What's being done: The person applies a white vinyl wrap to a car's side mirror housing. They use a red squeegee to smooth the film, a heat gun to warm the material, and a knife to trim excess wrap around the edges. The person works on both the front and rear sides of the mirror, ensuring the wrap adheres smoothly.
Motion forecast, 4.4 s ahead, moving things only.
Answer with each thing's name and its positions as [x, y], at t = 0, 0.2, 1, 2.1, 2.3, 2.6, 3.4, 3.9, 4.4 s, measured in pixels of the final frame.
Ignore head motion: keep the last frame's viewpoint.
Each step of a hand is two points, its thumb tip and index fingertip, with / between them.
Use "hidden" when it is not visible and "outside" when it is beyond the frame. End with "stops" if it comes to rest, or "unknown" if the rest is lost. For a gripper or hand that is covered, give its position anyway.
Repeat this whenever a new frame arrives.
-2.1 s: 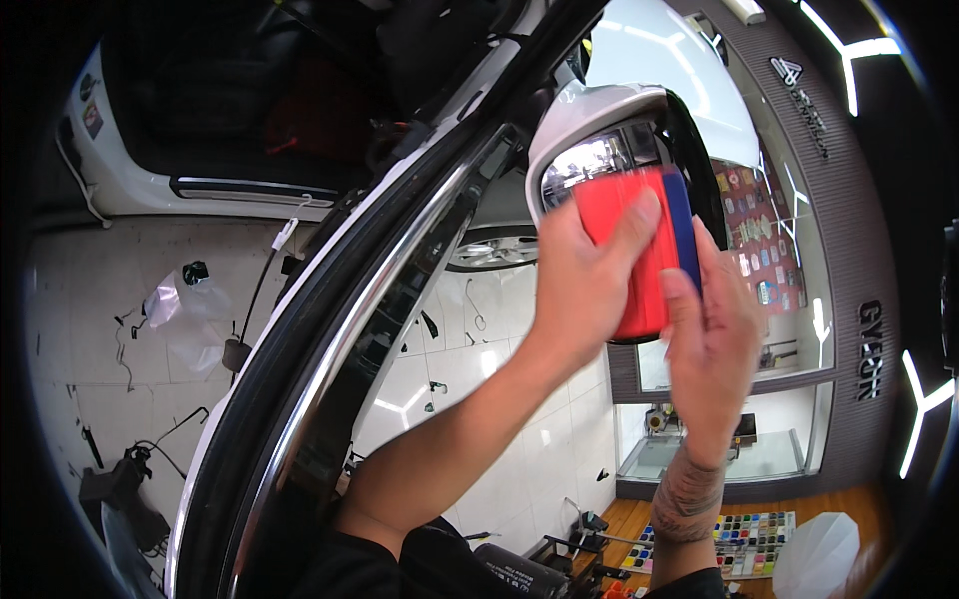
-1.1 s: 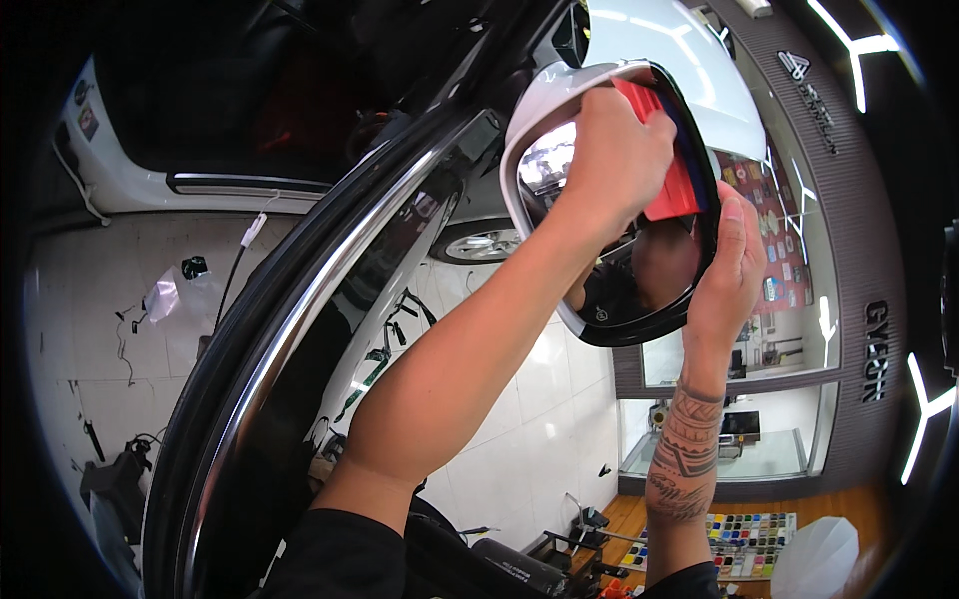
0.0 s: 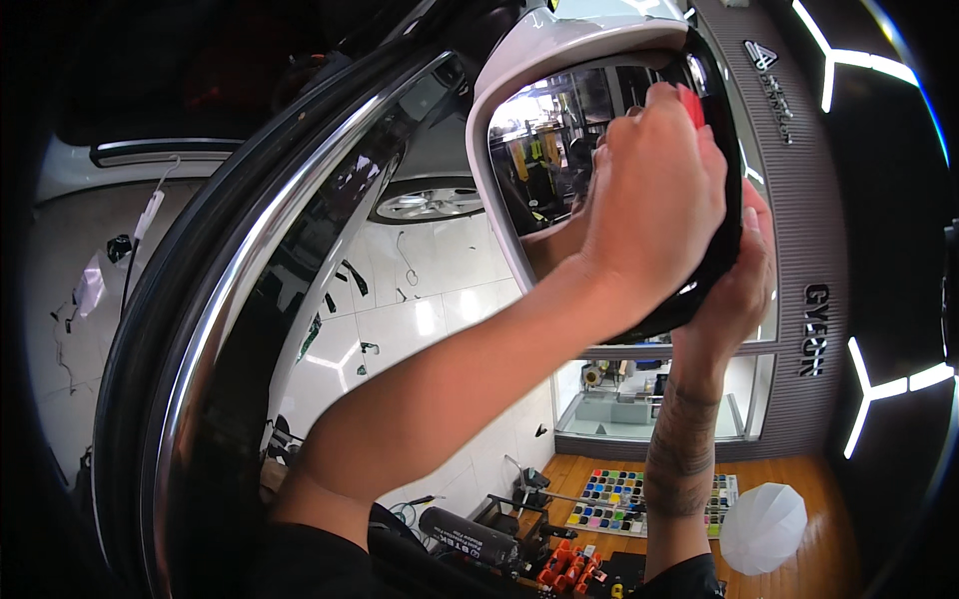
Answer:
red squeegee with blue felt edge: [689, 117] [644, 162] [631, 172] [688, 118] [677, 104] [639, 154] [694, 254] [648, 301] [674, 238]
left hand: [703, 137]/[676, 141] [654, 126]/[624, 134] [665, 158]/[599, 102] [707, 122]/[667, 93] [697, 107]/[661, 79] [650, 107]/[600, 86] [703, 239]/[675, 199] [677, 267]/[659, 230] [683, 235]/[665, 193]
right hand: [755, 215]/[725, 172] [755, 212]/[724, 175] [751, 217]/[721, 180] [760, 224]/[725, 184] [756, 216]/[721, 176] [750, 219]/[731, 179] [748, 223]/[744, 184] [740, 224]/[738, 180] [731, 217]/[723, 178]

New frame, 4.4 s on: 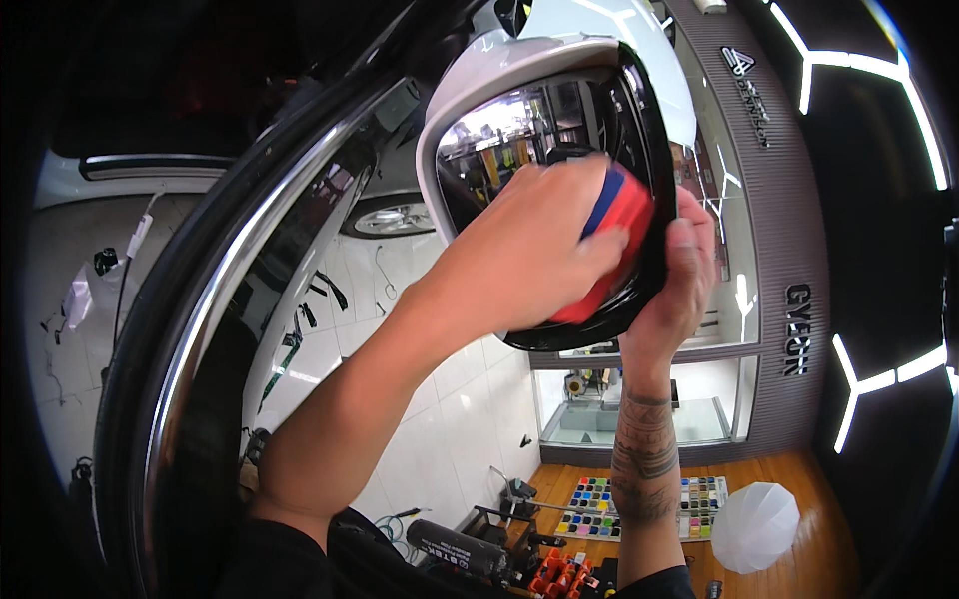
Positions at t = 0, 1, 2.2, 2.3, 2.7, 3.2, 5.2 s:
red squeegee with blue felt edge: [611, 243] hidden [385, 283] [387, 288] [517, 280] [516, 268] [593, 290]
left hand: [619, 239]/[603, 199] [568, 309]/[600, 245] [416, 207]/[423, 184] [413, 214]/[427, 183] [522, 260]/[556, 184] [547, 215]/[544, 172] [622, 254]/[608, 233]
right hand: [674, 218]/[668, 180] [635, 238]/[640, 237] [615, 235]/[605, 232] [617, 235]/[607, 232] [624, 238]/[621, 235] [629, 242]/[620, 249] [686, 303]/[658, 250]

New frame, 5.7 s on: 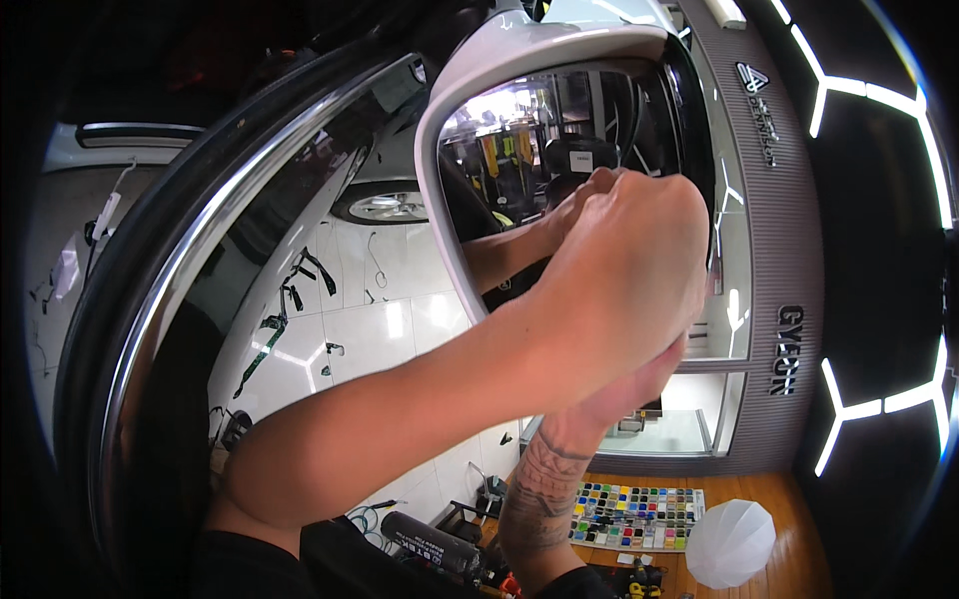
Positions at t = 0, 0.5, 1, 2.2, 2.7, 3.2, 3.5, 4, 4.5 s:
red squeegee with blue felt edge: [607, 289] [613, 268] [684, 206] [579, 320] [612, 309] [645, 297] [618, 301] [568, 308] [512, 316]
left hand: [683, 261]/[650, 254] [614, 264]/[592, 233] [666, 273]/[629, 257] [602, 289]/[584, 265] [647, 304]/[620, 296] [618, 329]/[608, 310] [637, 296]/[632, 286] [488, 352]/[485, 334] [509, 338]/[543, 299]
right hand: [685, 319]/[671, 259] [678, 306]/[664, 247] [674, 306]/[665, 249] [681, 296]/[661, 240] [670, 306]/[658, 254] [684, 318]/[665, 260] [682, 326]/[663, 267] [677, 335]/[660, 300] [662, 316]/[643, 255]

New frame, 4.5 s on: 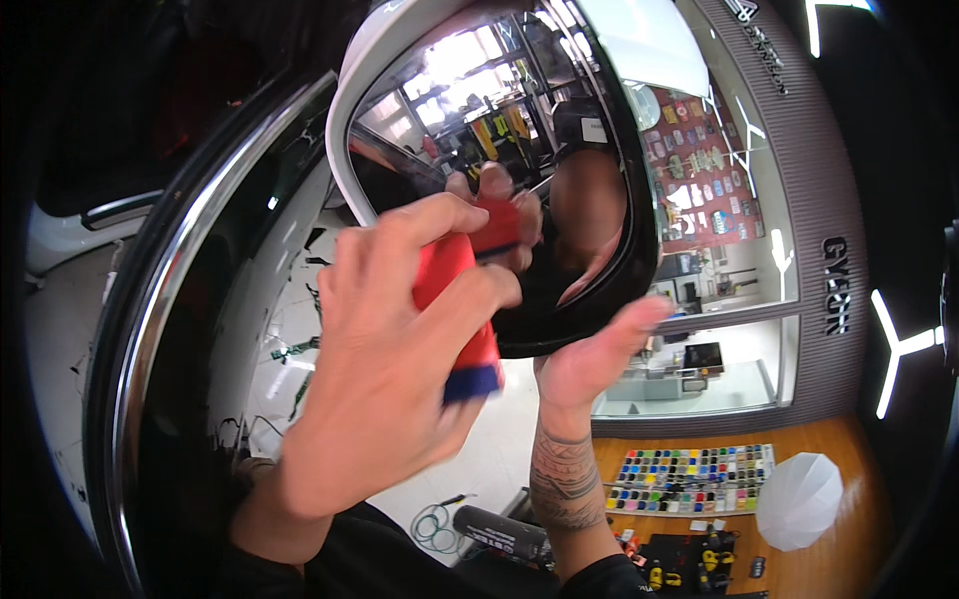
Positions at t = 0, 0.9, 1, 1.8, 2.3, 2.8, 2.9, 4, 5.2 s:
red squeegee with blue felt edge: [457, 317] [436, 270] [400, 298] [606, 307] [329, 290] [445, 199] [443, 173] [454, 175] [617, 295]
left hand: [466, 340]/[482, 294] [430, 308]/[440, 239] [396, 310]/[433, 229] [563, 330]/[538, 320] [376, 318]/[434, 198] [485, 228]/[563, 118] [525, 215]/[575, 119] [503, 211]/[543, 121] [584, 339]/[627, 241]
right hand: [648, 285]/[627, 212] [515, 308]/[559, 274] [546, 355]/[595, 288] [613, 396]/[621, 299] [393, 421]/[388, 409] [599, 352]/[645, 306] [609, 293]/[696, 255] [613, 235]/[628, 226] [375, 421]/[384, 398]

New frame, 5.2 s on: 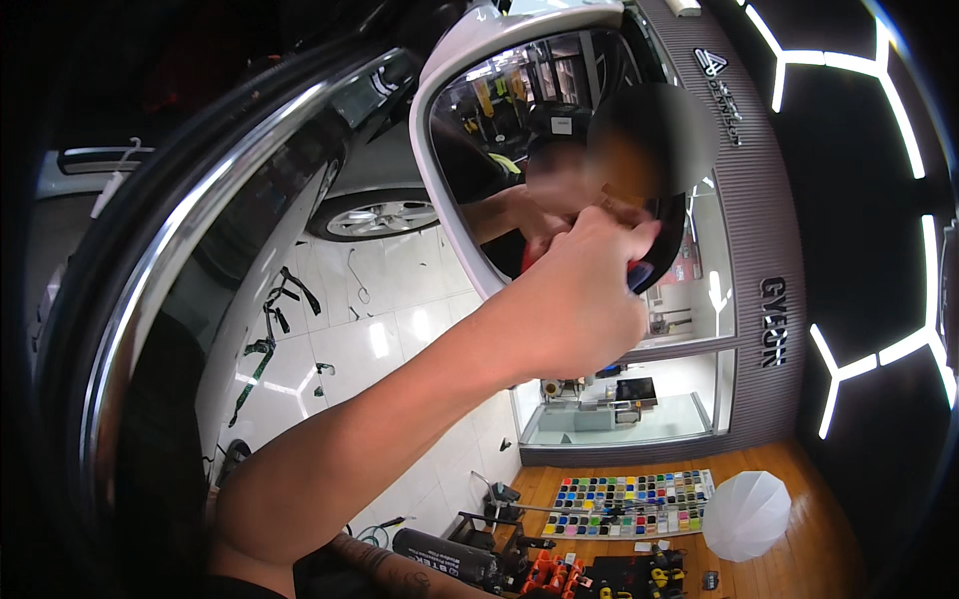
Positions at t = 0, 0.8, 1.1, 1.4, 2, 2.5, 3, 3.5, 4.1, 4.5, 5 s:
red squeegee with blue felt edge: [635, 274] [343, 271] [293, 328] [285, 365] [266, 439] [269, 434] [301, 412] [583, 293] [649, 247] [538, 273] [514, 138]
teal heat gun: hidden hidden [314, 467] [497, 487] [445, 442] [458, 424] [469, 429] [639, 510] [602, 513] [596, 509] [576, 496]
left hand: [615, 304]/[638, 237] [389, 253]/[424, 153] [323, 320]/[370, 235] [297, 369]/[308, 350] [274, 412]/[283, 405] [276, 421]/[282, 399] [302, 389]/[319, 375] [637, 247]/[569, 185] [656, 246]/[632, 201] [549, 257]/[552, 211] [552, 174]/[611, 91]
right hand: [348, 421]/[355, 397] [281, 534]/[278, 517] [335, 504]/[338, 483] [435, 538]/[454, 501] [373, 516]/[389, 483] [364, 496]/[393, 464] [388, 502]/[418, 465] [580, 545]/[580, 527] [574, 544]/[575, 527] [566, 543]/[565, 529] [556, 525]/[545, 514]

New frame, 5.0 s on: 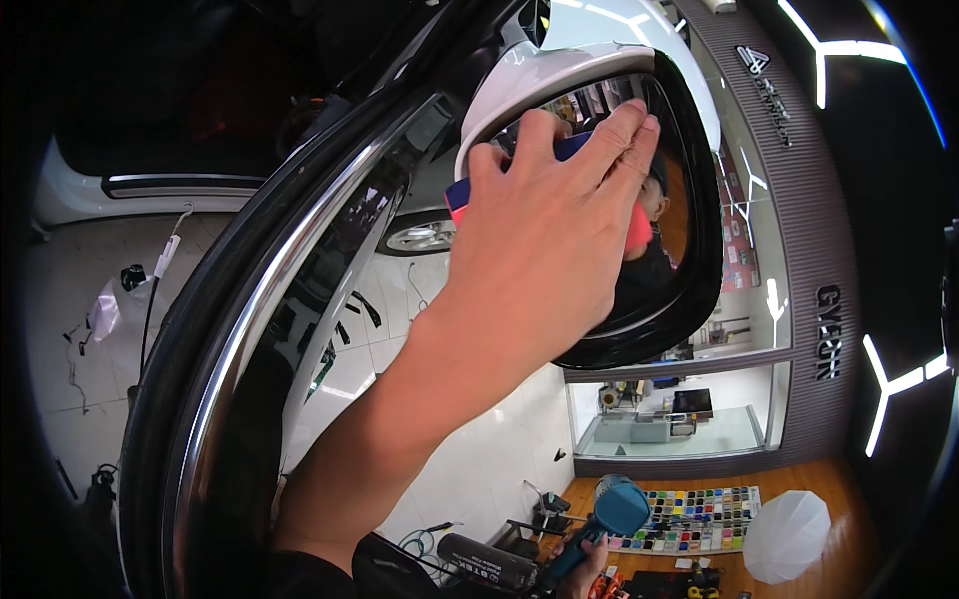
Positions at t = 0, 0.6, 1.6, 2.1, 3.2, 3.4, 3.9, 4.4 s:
red squeegee with blue felt edge: [551, 195] [528, 168] [517, 262] [516, 260] [531, 259] [536, 258] [542, 214] [646, 145]
teal heat gun: [616, 511] [604, 463] [640, 461] [580, 413] [571, 382] [574, 384] [691, 493] [726, 503]
left hand: [589, 227]/[643, 141] [632, 203]/[633, 156] [509, 270]/[535, 184] [493, 267]/[534, 179] [523, 286]/[535, 178] [531, 288]/[534, 180] [524, 239]/[533, 189] [650, 110]/[639, 110]
right hand: [593, 538]/[584, 526] [581, 495]/[580, 477] [598, 527]/[610, 503] [506, 512]/[537, 475] [471, 516]/[517, 459] [468, 520]/[518, 459] [570, 556]/[603, 488] [676, 546]/[676, 518]

